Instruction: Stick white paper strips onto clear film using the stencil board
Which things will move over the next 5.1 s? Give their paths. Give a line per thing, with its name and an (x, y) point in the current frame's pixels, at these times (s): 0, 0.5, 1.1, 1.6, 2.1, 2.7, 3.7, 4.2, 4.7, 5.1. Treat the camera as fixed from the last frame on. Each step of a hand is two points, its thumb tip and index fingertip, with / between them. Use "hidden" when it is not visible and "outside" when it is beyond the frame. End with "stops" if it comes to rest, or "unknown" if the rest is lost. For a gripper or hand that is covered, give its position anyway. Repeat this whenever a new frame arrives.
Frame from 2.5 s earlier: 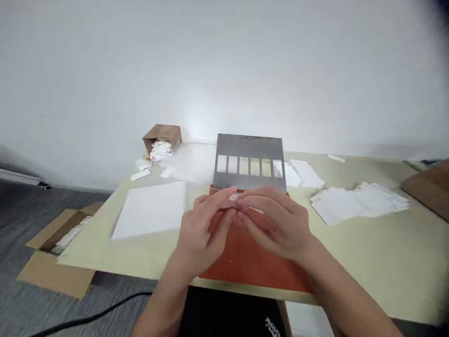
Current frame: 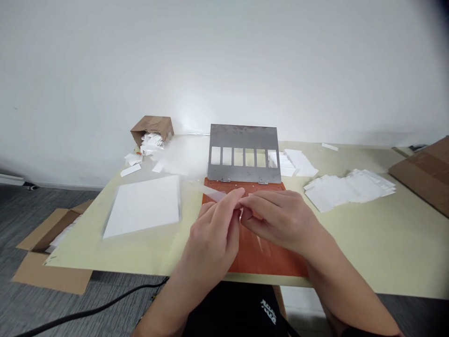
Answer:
clear film sheet with frosted patch: (217, 195) (219, 197) (222, 195) (234, 196) (245, 207) (238, 203) (247, 225) (228, 232) (229, 217) (225, 216)
left hand: (233, 213)/(244, 194) (237, 215)/(246, 196) (239, 217)/(247, 199) (245, 220)/(253, 204) (264, 236)/(244, 200) (259, 242)/(244, 217) (262, 276)/(237, 229) unknown
right hand: (252, 203)/(251, 216) (255, 208)/(248, 216) (260, 207)/(252, 216) (264, 210)/(254, 213) (254, 223)/(250, 226) (259, 236)/(257, 241) (294, 202)/(288, 204) (286, 189)/(283, 190) stops

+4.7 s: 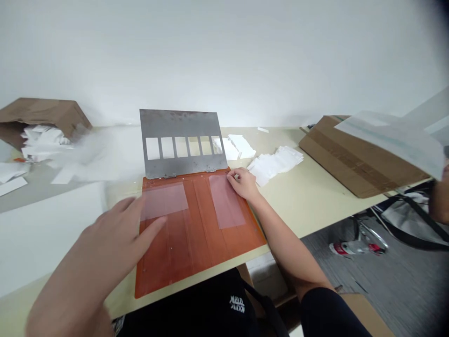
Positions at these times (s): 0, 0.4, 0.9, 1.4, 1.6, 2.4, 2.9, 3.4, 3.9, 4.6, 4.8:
left hand: (163, 214)/(156, 207) (218, 187)/(216, 184) (217, 196)/(214, 185) (218, 197)/(214, 186) (217, 197)/(214, 186) (218, 195)/(214, 184) (221, 194)/(215, 182) (222, 196)/(218, 192) (222, 199)/(217, 196) stops
right hand: (230, 176)/(228, 178) (230, 176)/(228, 178) (229, 175)/(227, 179) (229, 176)/(228, 179) (229, 176)/(228, 179) (230, 175)/(228, 177) (227, 185)/(227, 186) (226, 186)/(229, 189) (226, 187)/(231, 191) stops

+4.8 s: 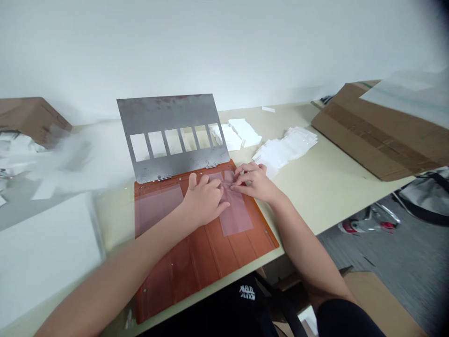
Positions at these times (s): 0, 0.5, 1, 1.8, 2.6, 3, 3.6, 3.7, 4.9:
left hand: (228, 202)/(220, 200) (227, 204)/(219, 198) (227, 204)/(219, 198) (229, 209)/(220, 198) (228, 209)/(220, 201) (229, 209)/(220, 200) (226, 209)/(220, 199) (227, 209)/(220, 200) (217, 189)/(222, 190)
right hand: (230, 187)/(236, 190) (232, 185)/(234, 187) (235, 184)/(237, 186) (236, 183)/(236, 182) (238, 208)/(233, 169) (239, 207)/(234, 170) (241, 207)/(233, 171) (240, 208)/(232, 171) (234, 195)/(229, 177)

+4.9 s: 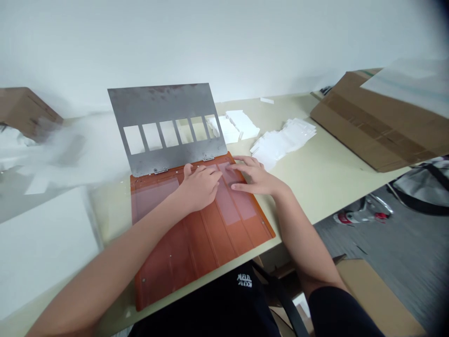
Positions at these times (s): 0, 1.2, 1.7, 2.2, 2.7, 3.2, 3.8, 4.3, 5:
clear film sheet with frosted patch: (170, 218) (163, 228) (142, 228) (138, 247) (141, 246) (146, 243) (147, 244) (147, 243) (143, 245)
film piece with frosted strips: (233, 195) (218, 199) stops
left hand: (214, 181)/(219, 182) (119, 243)/(133, 189) (103, 211)/(107, 210) (107, 225)/(115, 221) (119, 241)/(127, 221) (125, 248)/(140, 221) (125, 248)/(144, 223) (123, 252)/(139, 231) (121, 246)/(143, 224)
right hand: (231, 188)/(226, 170) (214, 185)/(209, 173) (155, 220)/(151, 213) (117, 227)/(118, 215) (134, 222)/(125, 235) (139, 224)/(139, 241) (135, 227)/(141, 243) (138, 227)/(146, 244) (148, 220)/(134, 240)

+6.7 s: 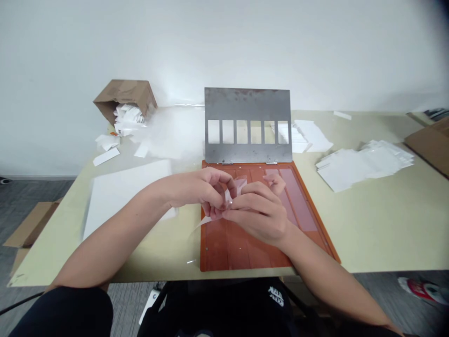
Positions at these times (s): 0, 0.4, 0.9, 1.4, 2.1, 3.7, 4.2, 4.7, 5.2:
clear film sheet with frosted patch: (221, 220) (221, 218) (219, 209) (214, 209) (218, 202) (215, 183) stops
left hand: (224, 211)/(236, 203) (219, 202)/(227, 199) (204, 184)/(200, 190) (216, 206)/(217, 186) (202, 186)/(214, 167) (203, 151)/(202, 137) unknown
right hand: (234, 203)/(227, 215) (233, 198)/(229, 214) (233, 197)/(228, 209) (236, 194)/(229, 205) (251, 204)/(249, 216) (286, 252)/(278, 246) (276, 230)/(272, 226) (272, 222)/(269, 218) (254, 221)/(252, 214)

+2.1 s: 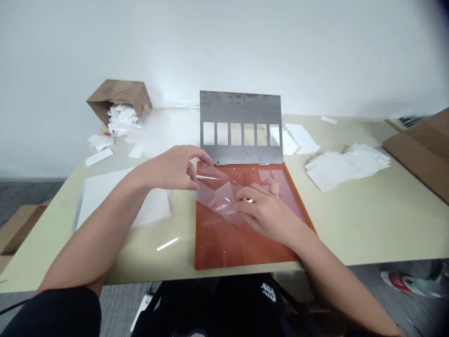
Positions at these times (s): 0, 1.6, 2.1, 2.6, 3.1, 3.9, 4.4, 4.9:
clear film sheet with frosted patch: (213, 201) (210, 183) (210, 184) (210, 185) (210, 185) (233, 176) (240, 172) (237, 163)
left hand: (198, 186)/(209, 168) (199, 153)/(197, 139) unknown
right hand: (244, 203)/(242, 215) (278, 249)/(270, 243) (268, 228)/(264, 225) (265, 220)/(262, 217) (247, 219)/(245, 213) (234, 207)/(229, 211) (238, 210)/(230, 214) (238, 212)/(227, 212)

